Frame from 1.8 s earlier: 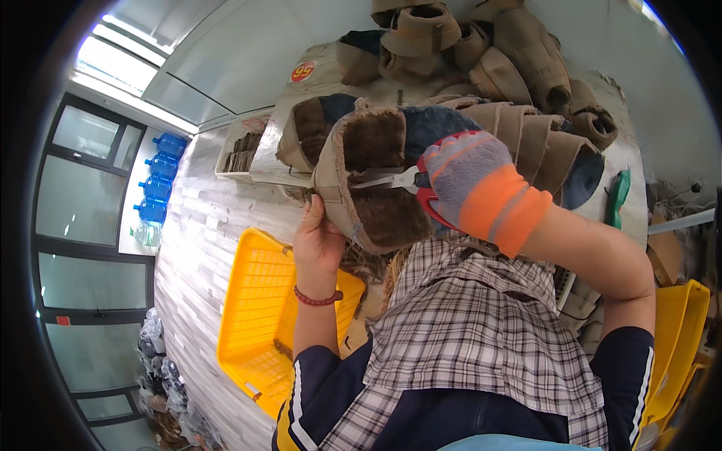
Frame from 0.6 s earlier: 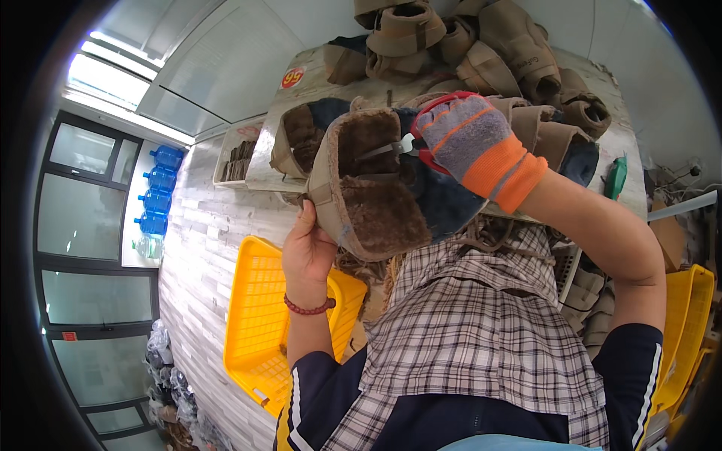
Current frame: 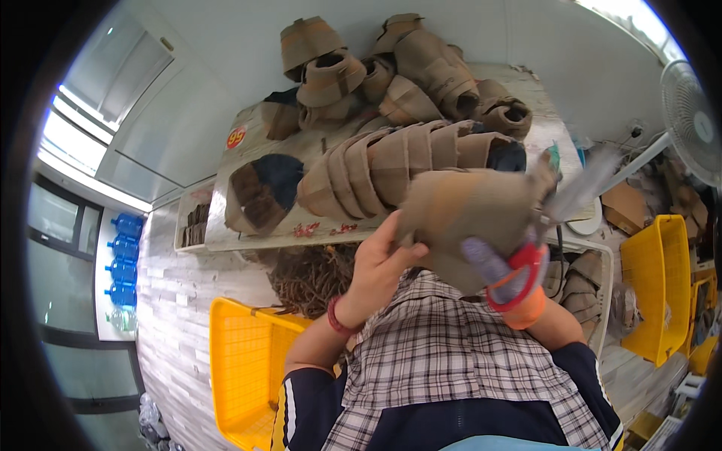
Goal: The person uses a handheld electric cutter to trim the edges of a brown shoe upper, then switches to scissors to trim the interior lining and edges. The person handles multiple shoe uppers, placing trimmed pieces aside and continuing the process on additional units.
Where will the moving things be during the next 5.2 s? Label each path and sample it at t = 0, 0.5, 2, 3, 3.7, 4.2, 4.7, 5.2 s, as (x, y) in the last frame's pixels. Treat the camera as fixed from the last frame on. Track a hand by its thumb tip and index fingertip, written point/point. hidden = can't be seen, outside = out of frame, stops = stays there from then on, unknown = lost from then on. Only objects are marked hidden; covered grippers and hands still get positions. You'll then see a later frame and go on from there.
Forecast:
red-handled scissors: (539, 231) (511, 143) (364, 223) (358, 182) (580, 217) (497, 150) (507, 185) (499, 197)
brown fur-lined shoe upper: (468, 220) (502, 169) hidden hidden hidden hidden hidden hidden
brown fur-lined shoe upper: (263, 192) (263, 192) (330, 225) (344, 223) (561, 208) (508, 169) (514, 177) (514, 180)
nested stack of brown shoe uppers: (395, 163) (409, 173) (432, 141) (432, 141) (432, 141) (406, 164) (416, 176) (415, 164)
left hand: (416, 244)/(419, 210) (386, 146)/(385, 139) (277, 261)/(294, 235) (279, 255)/(294, 230) (358, 147)/(354, 136) (366, 147)/(360, 137) (476, 128)/(481, 119) (446, 194)/(473, 186)
right hand: (469, 248)/(481, 201) (491, 162)/(490, 154) (398, 230)/(397, 201) (389, 176)/(383, 161) (549, 193)/(561, 182) (473, 157)/(473, 143) (483, 191)/(487, 182) (477, 194)/(484, 189)

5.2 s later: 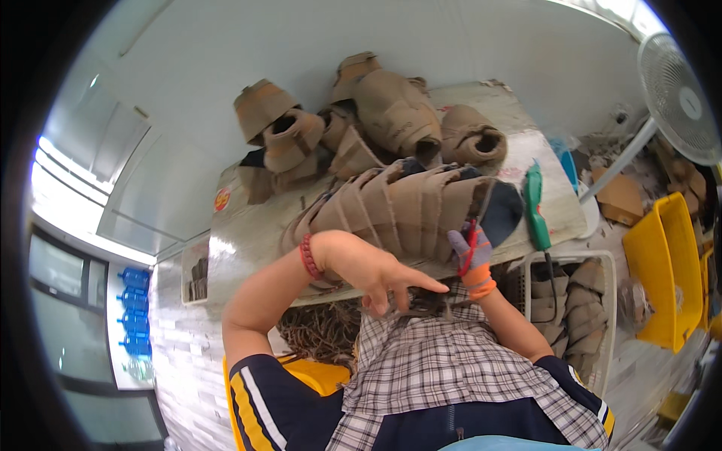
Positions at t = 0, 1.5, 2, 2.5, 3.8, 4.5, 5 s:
red-handled scissors: (473, 231) (380, 276) (388, 280) (425, 313) (405, 302) (418, 302) (424, 325)
brown fur-lined shoe upper: (485, 212) (471, 223) stops
brown fur-lined shoe upper: (264, 106) (337, 278) (372, 316) (389, 316) (388, 325) stops
nested stack of brown shoe uppers: (389, 212) (381, 226) stops
left hand: (408, 250)/(434, 237) (291, 313)/(299, 294) (316, 323)/(332, 305) (338, 324)/(361, 318) (343, 326)/(349, 312) (353, 332)/(358, 325) (356, 347)/(356, 334)
right hand: (450, 233)/(457, 226) (401, 276)/(401, 256) (407, 284)/(404, 264) (438, 321)/(441, 308) (423, 300)/(423, 290) (432, 309)/(435, 293) (436, 332)/(440, 315)

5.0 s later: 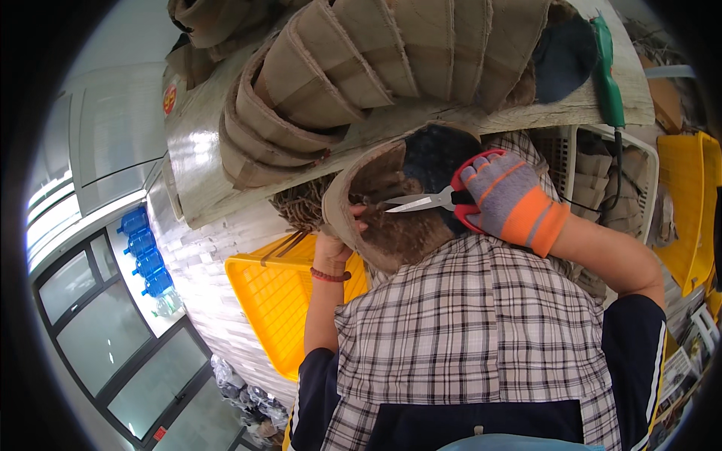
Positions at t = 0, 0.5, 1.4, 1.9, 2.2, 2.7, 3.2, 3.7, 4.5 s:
red-handled scissors: (446, 200) (467, 164) (603, 128) (544, 47) (563, 64) (483, 73) (387, 128) (413, 93) (408, 79)
brown fur-lined shoe upper: (393, 197) (416, 170) (601, 98) (542, 50) (550, 51) (559, 45) (575, 34) stops
brown fur-lined shoe upper: (214, 16) (214, 16) (214, 16) (214, 16) (197, 12) (252, 71) (352, 134) (367, 132) (385, 133)
nested stack of brown shoe uppers: (372, 56) (372, 56) (378, 49) (339, 57) (359, 12) stops
left hand: (358, 225)/(356, 207) (376, 187)/(384, 173) (409, 20)/outside (340, 13)/outside (182, 36)/(167, 31) (173, 200)/(170, 166) (286, 196)/(293, 164) (288, 197)/(301, 163) (298, 194)/(312, 162)
right hand: (464, 210)/(468, 186) (447, 215)/(439, 157) (568, 112)/(589, 86) (516, 47)/(509, 37) (550, 75)/(533, 63) (507, 119)/(528, 61) (427, 141)/(430, 105) (449, 101)/(452, 58) (449, 72)/(447, 47)

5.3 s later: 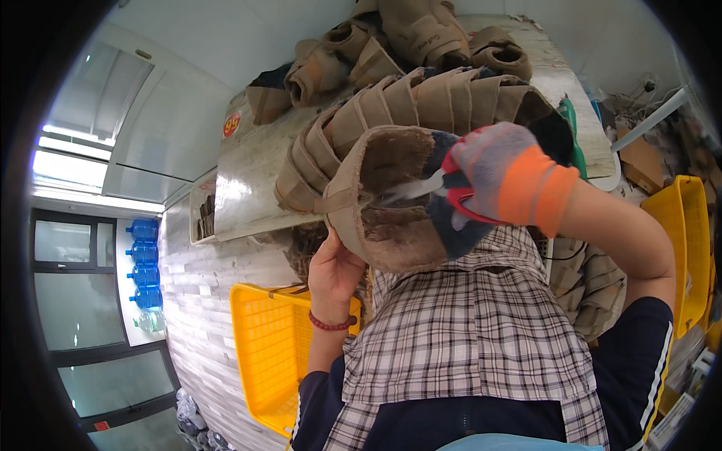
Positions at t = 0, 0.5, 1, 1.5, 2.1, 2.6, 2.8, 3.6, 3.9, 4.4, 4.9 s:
red-handled scissors: (437, 183) (591, 197) (537, 127) (570, 162) (450, 181) (421, 198) (433, 186) (456, 152) (551, 218) (581, 136) (564, 131)
brown fur-lined shoe upper: (397, 197) (541, 180) (545, 158) (558, 163) (557, 159) (555, 153) (555, 153) hidden hidden hidden hidden
brown fur-lined shoe upper: (316, 74) (316, 74) (316, 74) (297, 75) (364, 179) (388, 199) (392, 202) (405, 205) (492, 217) (576, 165) (559, 142)
nested stack of brown shoe uppers: (406, 104) (406, 104) (416, 120) (403, 110) (403, 110) (403, 110) (403, 110) (403, 110) (403, 110) (435, 118) (386, 135)
left hand: (330, 230)/(345, 209) (449, 166)/(451, 145) (388, 98)/(381, 92) (274, 99)/(265, 102) (281, 219)/(293, 198) (321, 225)/(334, 206) (321, 228)/(334, 209) (325, 229)/(342, 210) (430, 235)/(441, 210) (400, 83)/(401, 82) (266, 139)/(266, 129)
right hand: (458, 205)/(466, 165) (541, 202)/(556, 175) (511, 134)/(512, 118) (561, 169)/(550, 157) (472, 194)/(474, 166) (446, 207)/(451, 185) (456, 195)/(458, 168) (468, 161)/(469, 137) (495, 250)/(501, 199) (545, 136)/(556, 125) (541, 131)/(541, 124)

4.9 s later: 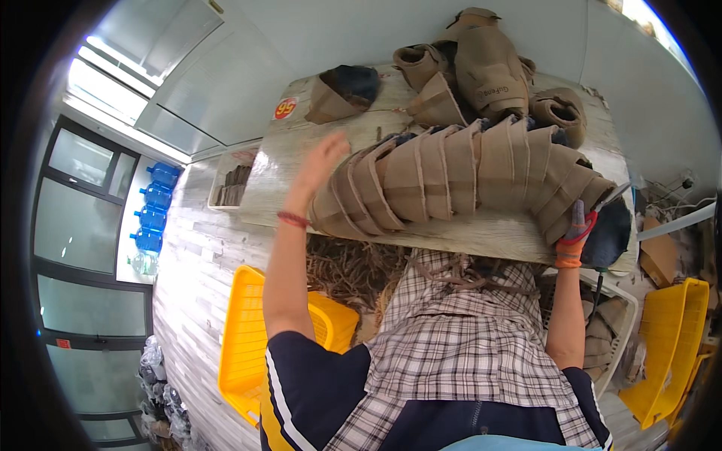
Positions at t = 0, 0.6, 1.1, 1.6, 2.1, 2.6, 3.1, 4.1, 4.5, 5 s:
red-handled scissors: (594, 211) (593, 207) (586, 206) (584, 208) (575, 204) (596, 244) (624, 274) (495, 274) (496, 270) (490, 260)
brown fur-lined shoe upper: (341, 94) (341, 94) (341, 94) (341, 94) (341, 94) (341, 94) (326, 81) (469, 261) (463, 267) (465, 279)
nested stack of brown shoe uppers: (451, 175) (460, 173) (483, 171) (511, 173) (497, 170) (479, 168) stops
left hand: (345, 141)/(343, 131) (370, 168)/(417, 151) (463, 138)/(428, 146) (489, 135)/(519, 134) (554, 170)/(561, 139) (310, 109)/(306, 106) (280, 103)/(290, 97) (397, 251)/(415, 241) (396, 257)/(414, 248) (398, 259)/(415, 252)
right hand: (575, 206)/(577, 200) (574, 204)/(575, 195) (567, 200)/(567, 199) (565, 200)/(566, 191) (559, 199)/(558, 196) (599, 251)/(587, 236) (622, 281)/(611, 259) (509, 286)/(517, 271) (509, 281)/(518, 264) (507, 270)/(513, 253)

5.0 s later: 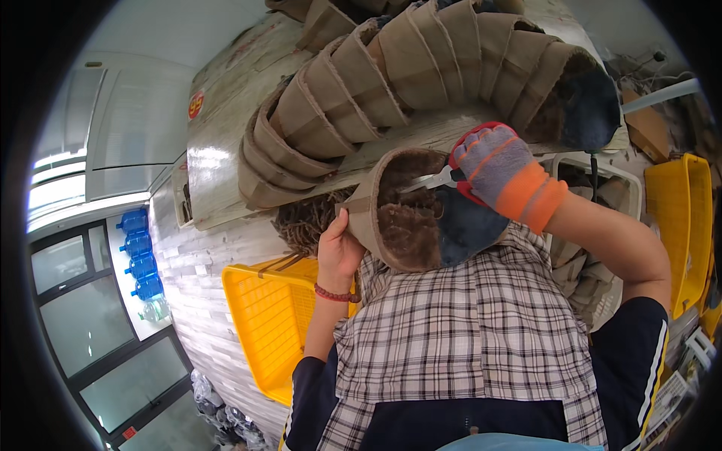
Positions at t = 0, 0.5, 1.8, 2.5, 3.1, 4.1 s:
red-handled scissors: (444, 177) (437, 174) (571, 77) (603, 141) (482, 164) (448, 170)
brown fur-lined shoe upper: (420, 210) (422, 210) (597, 132) (598, 124) (591, 113) (591, 113)
brown fur-lined shoe upper: (325, 24) (325, 24) (325, 24) (311, 18) (365, 150) (413, 204)
nested stack of brown shoe uppers: (404, 65) (404, 65) (426, 67) (413, 69) stops
left hand: (341, 210)/(358, 195) (342, 211)/(359, 196) (428, 33)/(407, 15) (269, 20)/(279, 31) (267, 209)/(277, 184) (333, 212)/(350, 197)
right hand: (471, 184)/(472, 160) (467, 164)/(464, 159) (535, 82)/(547, 65) (594, 142)/(578, 132) (503, 192)/(507, 155) (471, 178)/(475, 148)

